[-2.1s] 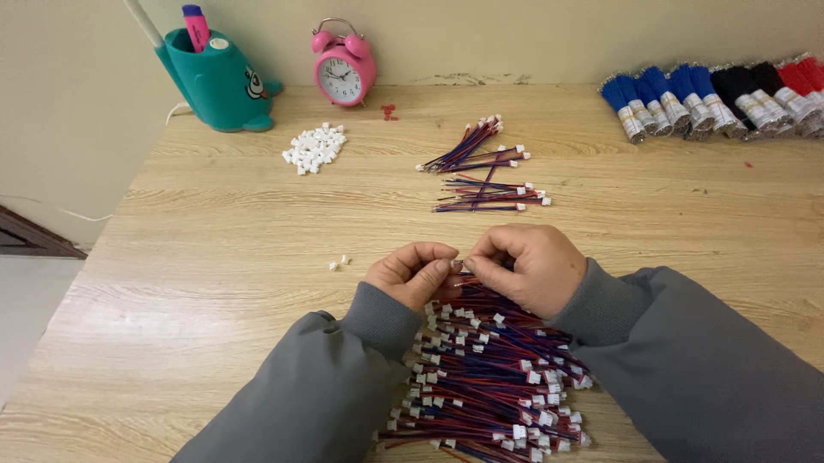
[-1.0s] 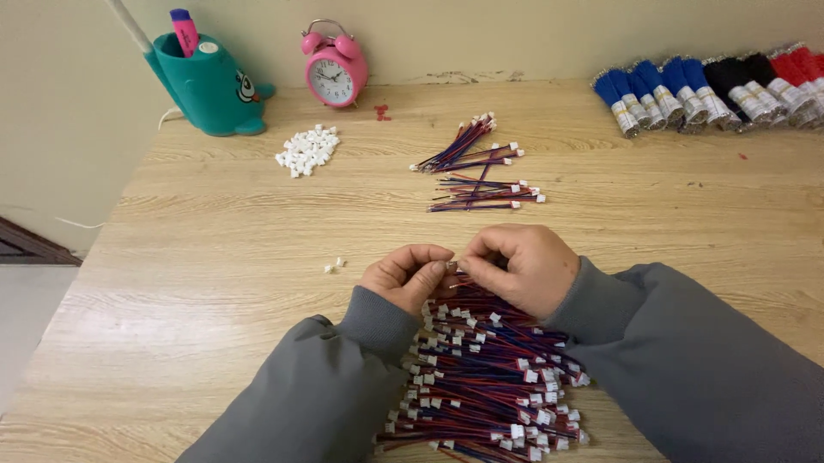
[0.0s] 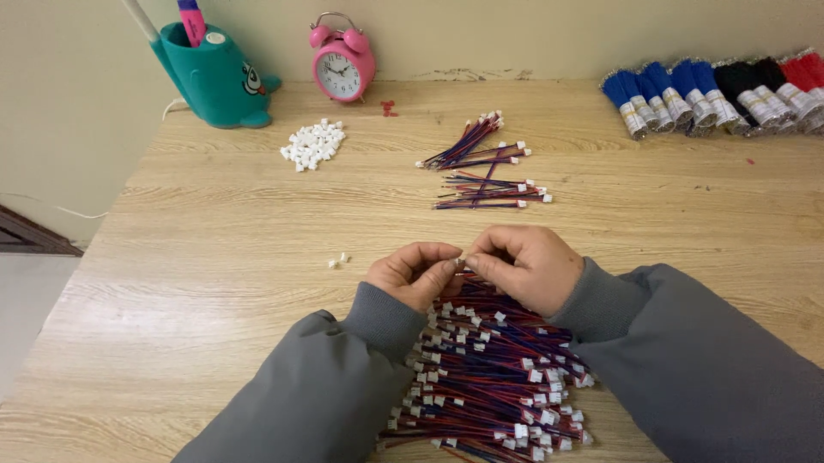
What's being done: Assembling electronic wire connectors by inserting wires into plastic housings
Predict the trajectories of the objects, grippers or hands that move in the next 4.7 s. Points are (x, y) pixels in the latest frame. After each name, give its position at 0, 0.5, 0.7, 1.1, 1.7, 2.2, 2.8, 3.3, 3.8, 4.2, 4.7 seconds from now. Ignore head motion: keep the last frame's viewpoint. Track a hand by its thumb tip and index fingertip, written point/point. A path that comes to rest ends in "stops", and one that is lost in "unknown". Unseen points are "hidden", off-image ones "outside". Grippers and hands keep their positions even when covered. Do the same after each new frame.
small white connector housing: (458, 262) (458, 261) (460, 261) (455, 262) (460, 262) (454, 259) (446, 254) (444, 253) (446, 256) stops
left hand: (454, 262)/(459, 254) (452, 263)/(458, 256) (453, 263)/(460, 256) (448, 258)/(455, 251) (456, 264)/(460, 256) (449, 257)/(455, 247) (439, 252)/(444, 245) (438, 252)/(445, 246) (440, 255)/(448, 248) stops

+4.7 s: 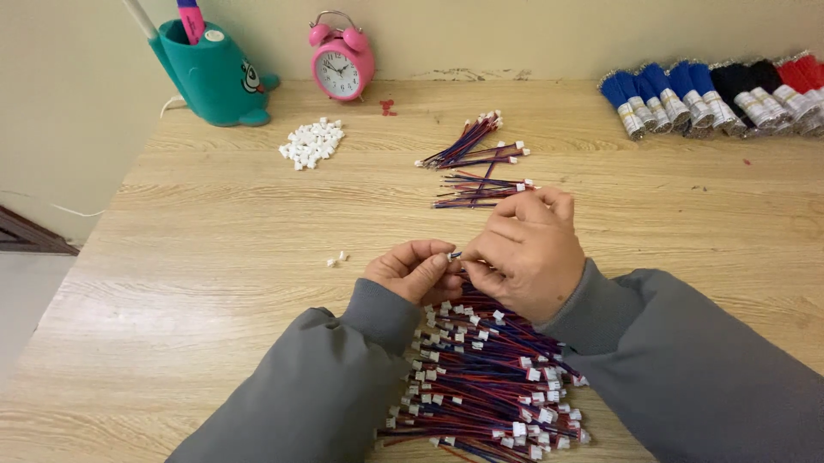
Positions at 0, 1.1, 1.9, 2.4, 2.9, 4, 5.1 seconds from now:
red and blue wire pair with white plug: (463, 256) (505, 260) (492, 278) (492, 278) (492, 278) (492, 278) hidden
red and blue wire pair with white plug: (474, 207) (474, 207) (495, 207) (467, 263) (473, 237) (461, 254) (456, 254)
left hand: (442, 258)/(450, 250) (479, 297)/(475, 266) (439, 253)/(445, 226) (475, 272)/(465, 254) (426, 246)/(427, 249) (449, 254)/(452, 253) (345, 248)/(334, 232)
right hand: (468, 250)/(475, 261) (518, 214)/(518, 203) (533, 217)/(535, 205) (481, 263)/(484, 249) (533, 231)/(529, 203) (468, 245)/(471, 252) (469, 253)/(469, 253)

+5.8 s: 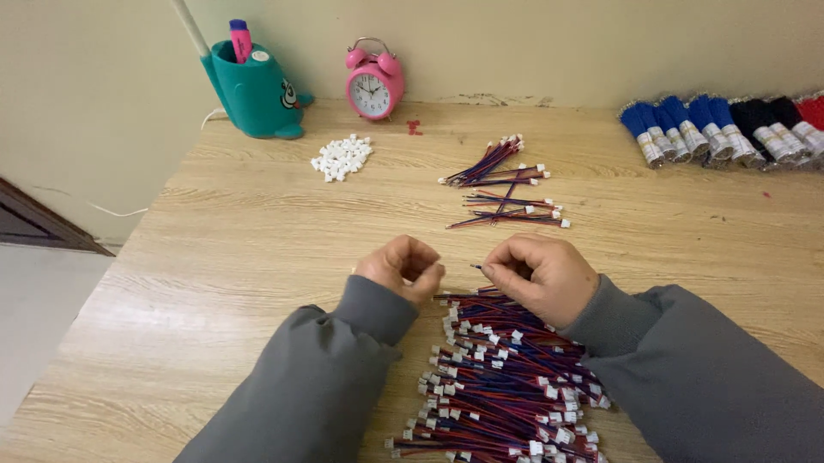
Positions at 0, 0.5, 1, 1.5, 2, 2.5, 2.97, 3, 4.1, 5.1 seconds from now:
left hand: (438, 268)/(433, 261) (472, 284)/(468, 267) (469, 272)/(470, 267) (465, 272)/(466, 271) (467, 270)/(471, 271) (458, 268)/(461, 254) stops

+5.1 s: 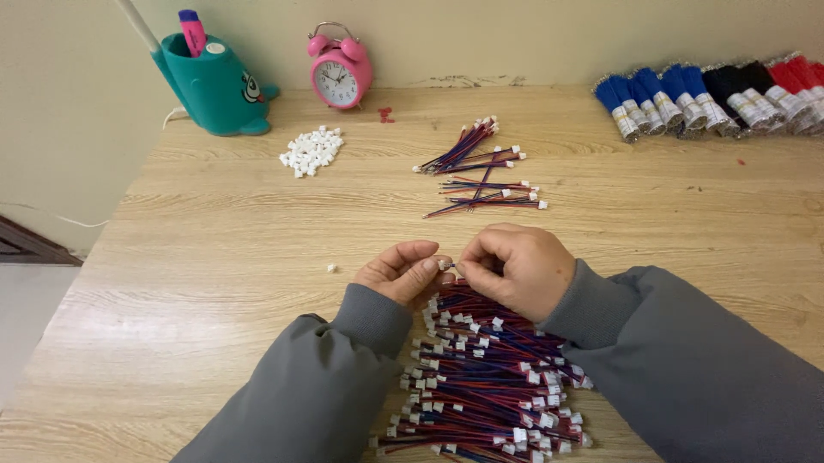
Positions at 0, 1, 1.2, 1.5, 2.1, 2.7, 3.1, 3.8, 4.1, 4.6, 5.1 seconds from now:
left hand: (435, 260)/(436, 248) (435, 261)/(438, 249) (437, 263)/(438, 250) (443, 262)/(440, 247) (444, 263)/(440, 248) (445, 263)/(442, 248) (452, 266)/(448, 250) (441, 257)/(446, 256) (440, 255)/(443, 255) (446, 257)/(449, 257) (432, 251)/(432, 247)
right hand: (463, 267)/(469, 267) (461, 269)/(467, 269) (462, 269)/(470, 270) (462, 263)/(465, 265) (461, 261)/(466, 265) (462, 270)/(464, 269) (464, 264)/(467, 268) (460, 263)/(460, 265) (460, 259)/(459, 263) (461, 261)/(461, 264) (448, 265)/(445, 262)

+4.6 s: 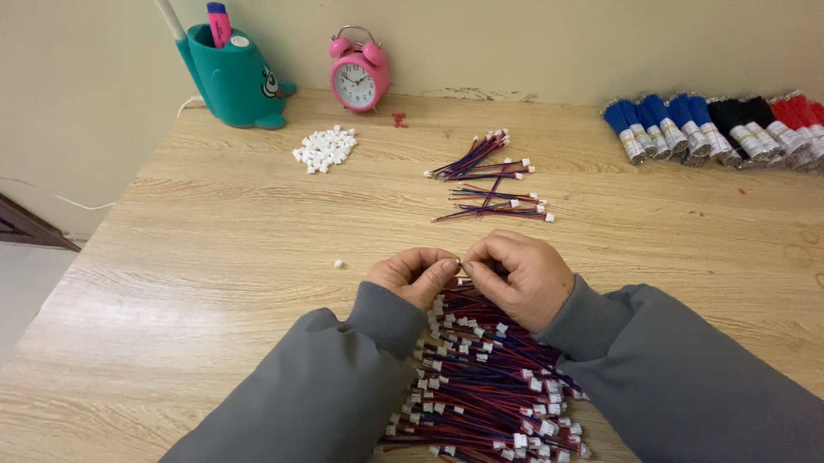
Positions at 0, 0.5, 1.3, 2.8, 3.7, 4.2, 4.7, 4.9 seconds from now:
red and blue wire pair with white plug: (466, 266) (467, 262) (462, 260) (461, 260) (464, 262) (464, 265) (460, 267) (493, 273)
left hand: (454, 261)/(456, 262) (441, 254)/(441, 250) (437, 255)/(438, 239) (436, 259)/(439, 243) (437, 260)/(445, 254) (442, 261)/(450, 256) (442, 263)/(448, 257) (438, 264)/(443, 257)
right hand: (471, 265)/(470, 267) (458, 267)/(455, 264) (461, 264)/(472, 267) (465, 261)/(475, 262) (470, 260)/(478, 267) (469, 259)/(477, 268) (459, 265)/(469, 262) (515, 215)/(513, 213)

